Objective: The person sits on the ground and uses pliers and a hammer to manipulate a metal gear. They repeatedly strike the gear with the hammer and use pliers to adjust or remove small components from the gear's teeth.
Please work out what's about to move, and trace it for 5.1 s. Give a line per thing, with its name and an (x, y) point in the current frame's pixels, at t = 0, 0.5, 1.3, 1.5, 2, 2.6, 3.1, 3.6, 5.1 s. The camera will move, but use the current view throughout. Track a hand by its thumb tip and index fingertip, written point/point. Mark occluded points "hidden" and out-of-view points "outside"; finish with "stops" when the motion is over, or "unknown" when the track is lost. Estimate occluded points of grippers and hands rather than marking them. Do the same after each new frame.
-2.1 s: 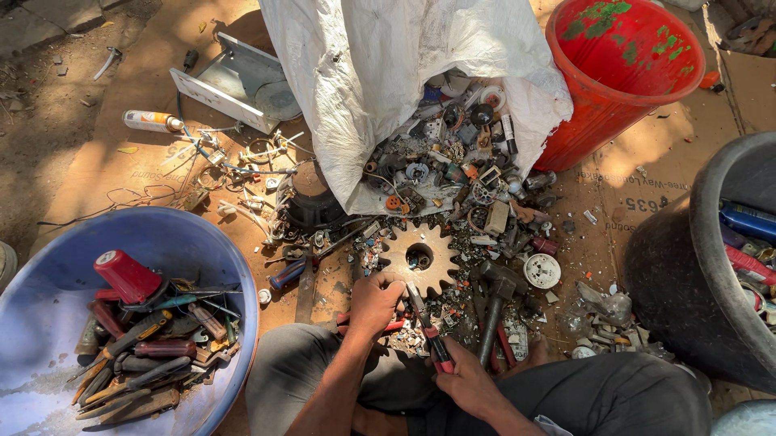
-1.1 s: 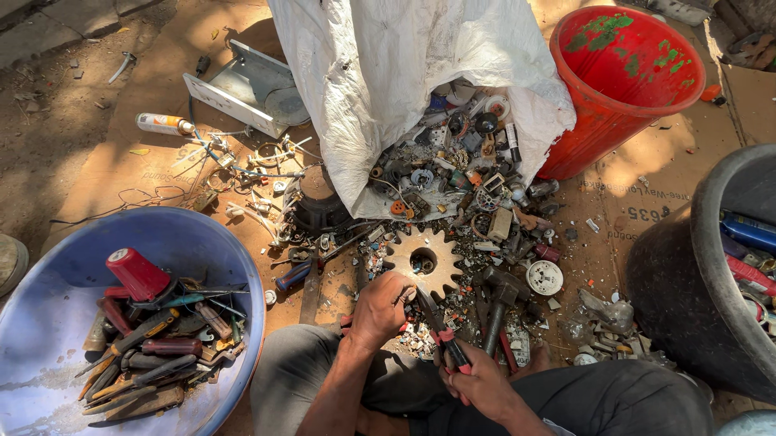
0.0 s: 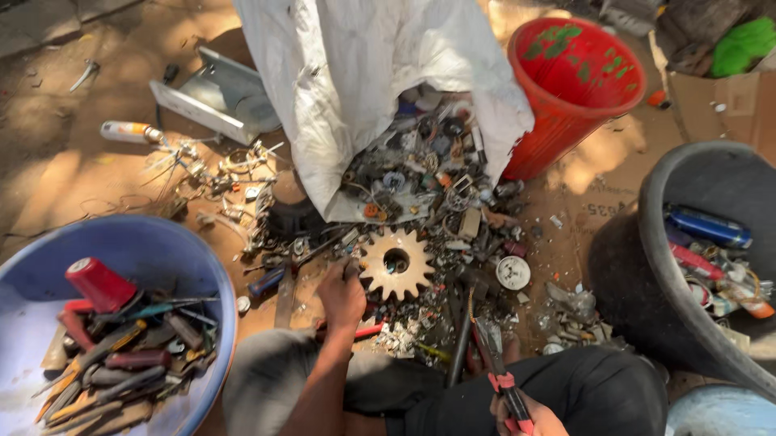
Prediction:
red and black handled pliers: (501, 381) (463, 359) (435, 351) (435, 352) (440, 349) (433, 353) (440, 347) stops
left hand: (354, 261)/(354, 256) (365, 271)/(373, 272) (376, 278)/(390, 273) (373, 277)/(391, 272) (378, 280)/(399, 274) (385, 283)/(402, 279) (363, 267)/(388, 278) (344, 265)/(401, 271) (396, 285)/(401, 292)
right hand: (505, 407)/(487, 380) (474, 391)/(458, 365) (450, 404)/(432, 378) (449, 404)/(432, 378) (448, 396)/(435, 367) (444, 396)/(433, 371) (448, 389)/(440, 368) (448, 389)/(440, 369) (454, 396)/(442, 375)

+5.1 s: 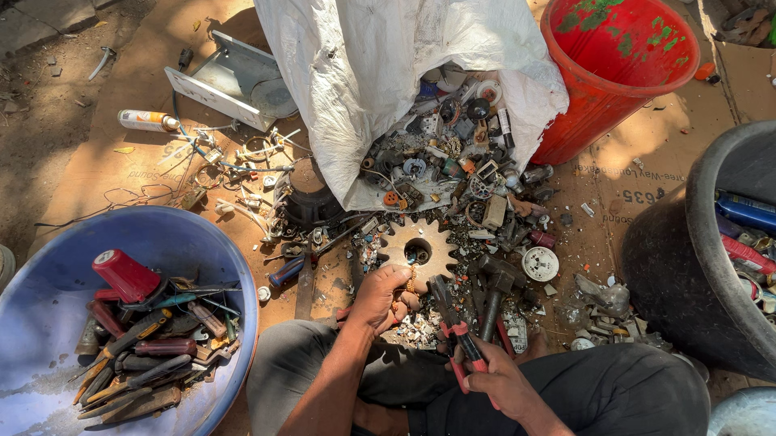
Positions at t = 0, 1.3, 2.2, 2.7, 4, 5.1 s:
left hand: (406, 271)/(411, 278) (414, 279)/(418, 289) (421, 289)/(419, 286) (419, 299)/(420, 300) (374, 286)/(387, 284) (479, 385)/(471, 373)
right hand: (468, 384)/(456, 363) (460, 384)/(447, 362) (461, 373)/(462, 365) (468, 377)/(467, 366) (469, 392)/(458, 372) (470, 311)/(448, 319)

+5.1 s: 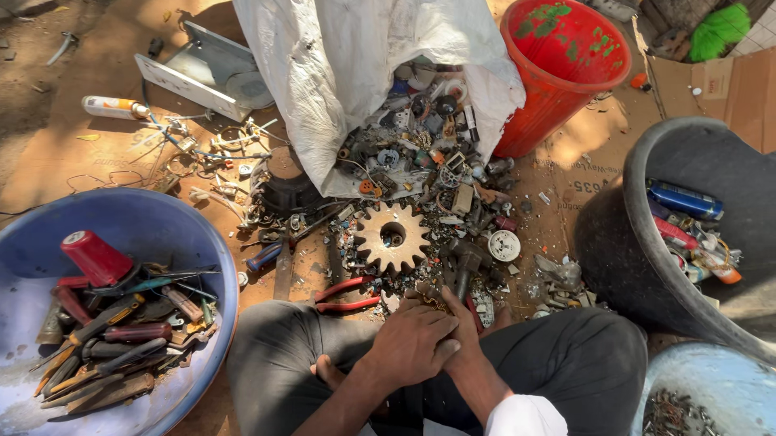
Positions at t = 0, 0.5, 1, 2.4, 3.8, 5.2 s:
bunch of small brass and copper pieces: hidden (445, 307) (456, 313) (425, 311) (428, 311) hidden
left hand: (455, 342)/(448, 333) (338, 257)/(344, 255) (347, 259)/(353, 257) (418, 300)/(424, 299) (418, 295)/(425, 292) (295, 195)/(289, 184)
right hand: (445, 285)/(426, 292) (490, 279)/(439, 277) (514, 287)/(452, 280) (441, 308)/(436, 297) (437, 302)/(434, 300) (414, 320)/(410, 316)

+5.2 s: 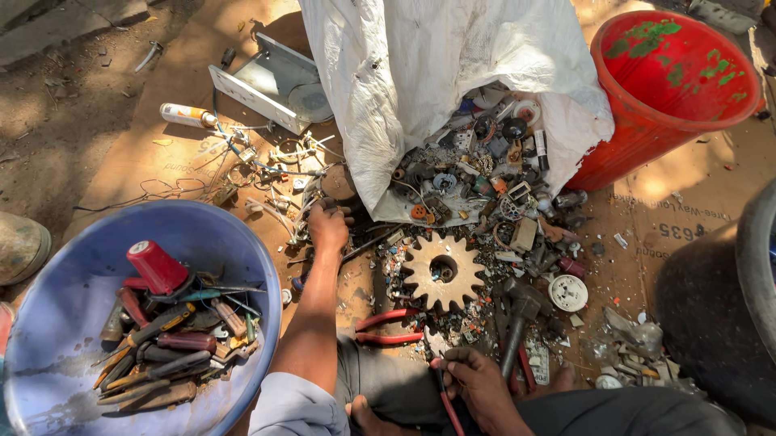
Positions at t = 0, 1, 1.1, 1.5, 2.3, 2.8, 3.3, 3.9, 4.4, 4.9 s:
bunch of small brass and copper pieces: hidden hidden hidden hidden (465, 364) (453, 347) (449, 346) (457, 345) (460, 346) hidden
left hand: (338, 211)/(333, 200) (337, 212)/(340, 203) (338, 212)/(340, 202) (377, 245)/(382, 232) (452, 344)/(463, 338) (450, 343)/(448, 320) (442, 335)/(442, 316) (453, 348)/(450, 327) (456, 345)/(455, 344) (438, 320)/(442, 323)
right hand: (451, 360)/(446, 355) (447, 362)/(441, 357) (448, 362)/(442, 357) (456, 353)/(451, 342) (480, 351)/(474, 336) (475, 349)/(474, 335) (472, 352)/(473, 334) (467, 348)/(469, 334) (470, 346)/(475, 331) (440, 390)/(445, 380)

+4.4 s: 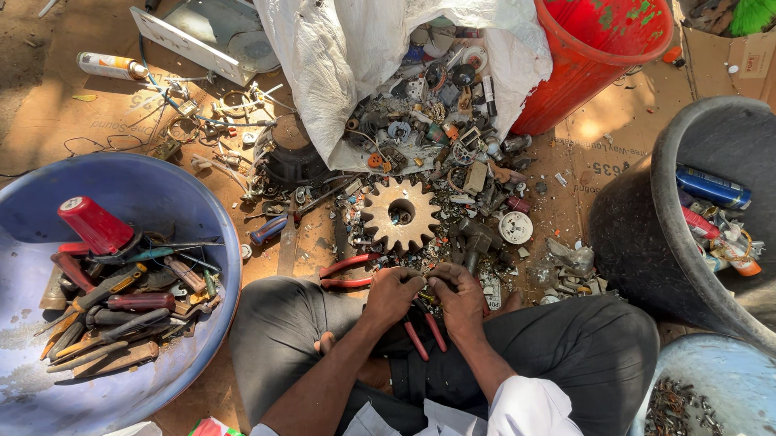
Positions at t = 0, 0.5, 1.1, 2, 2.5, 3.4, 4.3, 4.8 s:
red and black handled pliers: (418, 321) (410, 317) (410, 291) (412, 290) (421, 296) (510, 271) (428, 303) (427, 303)
left hand: (422, 280)/(421, 281) (404, 258)/(408, 261) (378, 240)/(383, 238) (383, 241)/(387, 241) (393, 246)/(398, 241) (378, 251)/(385, 245) (387, 246)/(395, 243) (390, 248)/(398, 246)
right hand: (435, 282)/(439, 268) (409, 322)/(414, 315) (410, 322)/(408, 308) (411, 312)/(416, 302) (415, 327)/(412, 312) (496, 304)/(496, 280) (437, 336)/(425, 306) (435, 333)/(424, 304)

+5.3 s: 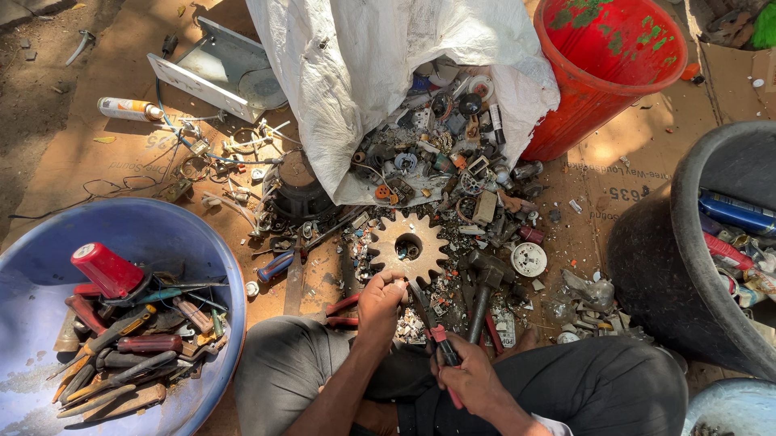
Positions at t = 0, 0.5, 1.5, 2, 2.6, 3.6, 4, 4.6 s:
red and black handled pliers: (438, 334) (550, 273) (444, 331) (447, 341) hidden (439, 334) (423, 321) (416, 326)
bunch of small brass and copper pieces: hidden hidden (381, 293) (405, 302) hidden hidden hidden hidden
left hand: (401, 284)/(405, 276) (373, 288)/(371, 282) (375, 282)/(382, 264) (410, 281)/(399, 259) (527, 249)/(534, 257) (387, 265)/(384, 252) (388, 172)/(383, 162) (379, 211)/(371, 214)
right hand: (446, 372)/(438, 360) (527, 296)/(538, 275) (454, 372)/(444, 341) (443, 353)/(437, 333) (430, 345)/(429, 333) (426, 355)/(429, 350) (411, 354)/(416, 342) (406, 356)/(415, 340)

